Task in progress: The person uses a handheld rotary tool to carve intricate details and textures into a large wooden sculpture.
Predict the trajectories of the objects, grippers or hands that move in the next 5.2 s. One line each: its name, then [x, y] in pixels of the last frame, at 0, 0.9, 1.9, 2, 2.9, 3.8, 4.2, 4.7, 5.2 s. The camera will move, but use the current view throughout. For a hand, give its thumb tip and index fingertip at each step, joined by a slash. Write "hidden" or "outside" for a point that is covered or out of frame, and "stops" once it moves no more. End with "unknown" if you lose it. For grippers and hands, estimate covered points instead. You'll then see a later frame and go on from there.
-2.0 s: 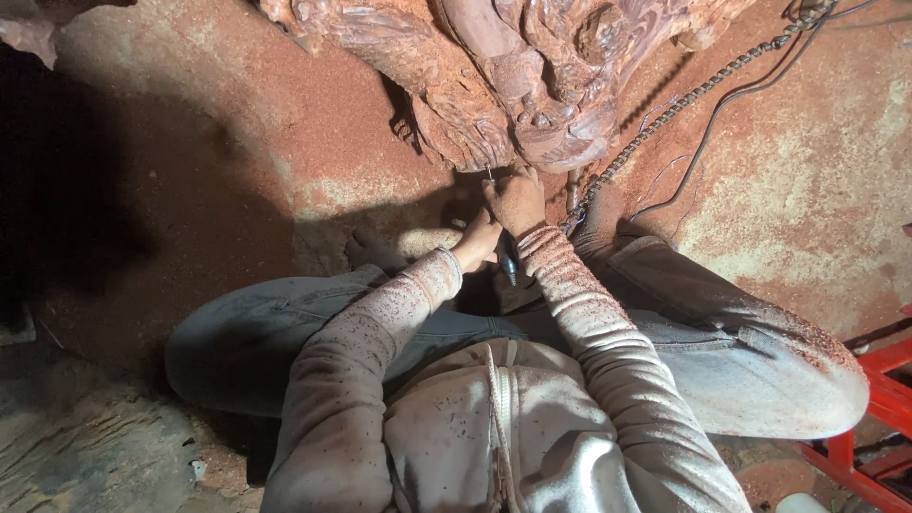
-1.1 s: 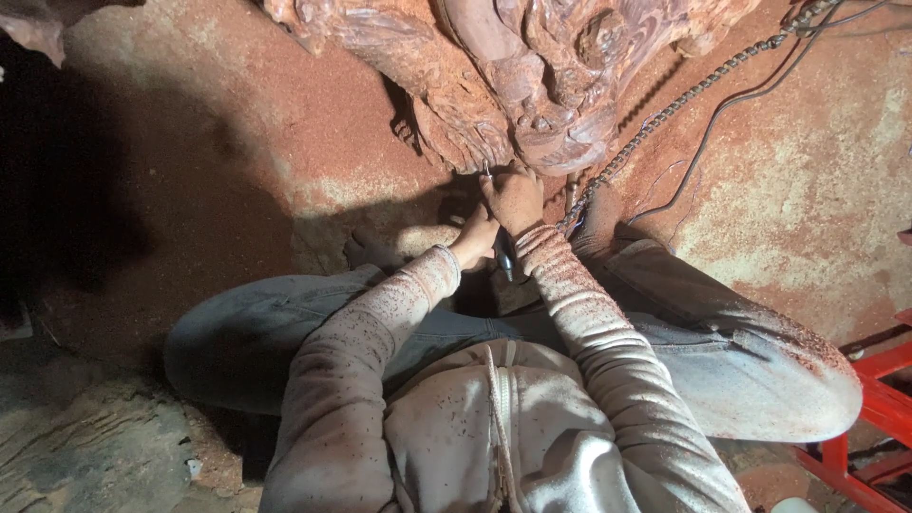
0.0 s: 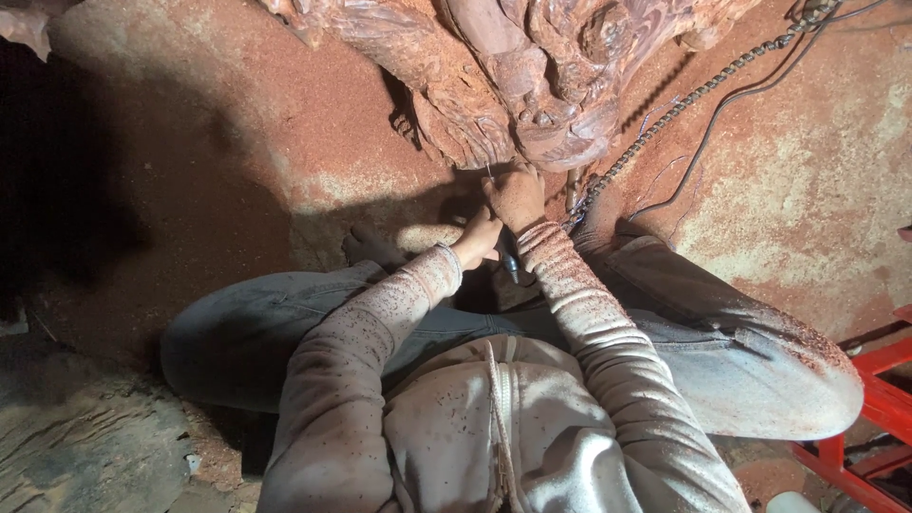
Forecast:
handheld rotary carving tool: [502, 229] [504, 231] [496, 230] [490, 228] [489, 216] [490, 216] [493, 221] stops
left hand: [505, 212]/[498, 209] [508, 206]/[500, 205] [503, 208]/[492, 206] [495, 211]/[487, 208] [491, 198]/[490, 197] [493, 199]/[493, 192] [497, 203]/[497, 202] [499, 207]/[498, 207] [496, 211]/[492, 210]

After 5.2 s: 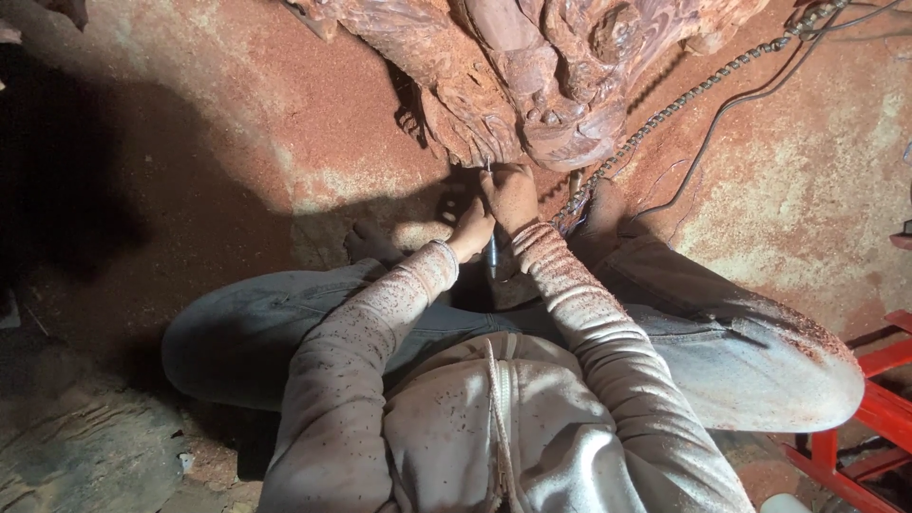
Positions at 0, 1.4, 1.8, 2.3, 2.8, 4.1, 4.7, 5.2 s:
handheld rotary carving tool: [490, 225] [492, 229] [492, 229] [488, 220] [491, 235] [487, 211] [488, 209] [493, 207]
left hand: [495, 210]/[491, 210] [498, 217]/[492, 213] [495, 216]/[487, 208] [493, 205]/[489, 204] [496, 221]/[490, 222] [489, 200]/[482, 187] [488, 200]/[478, 186] [499, 191]/[499, 194]

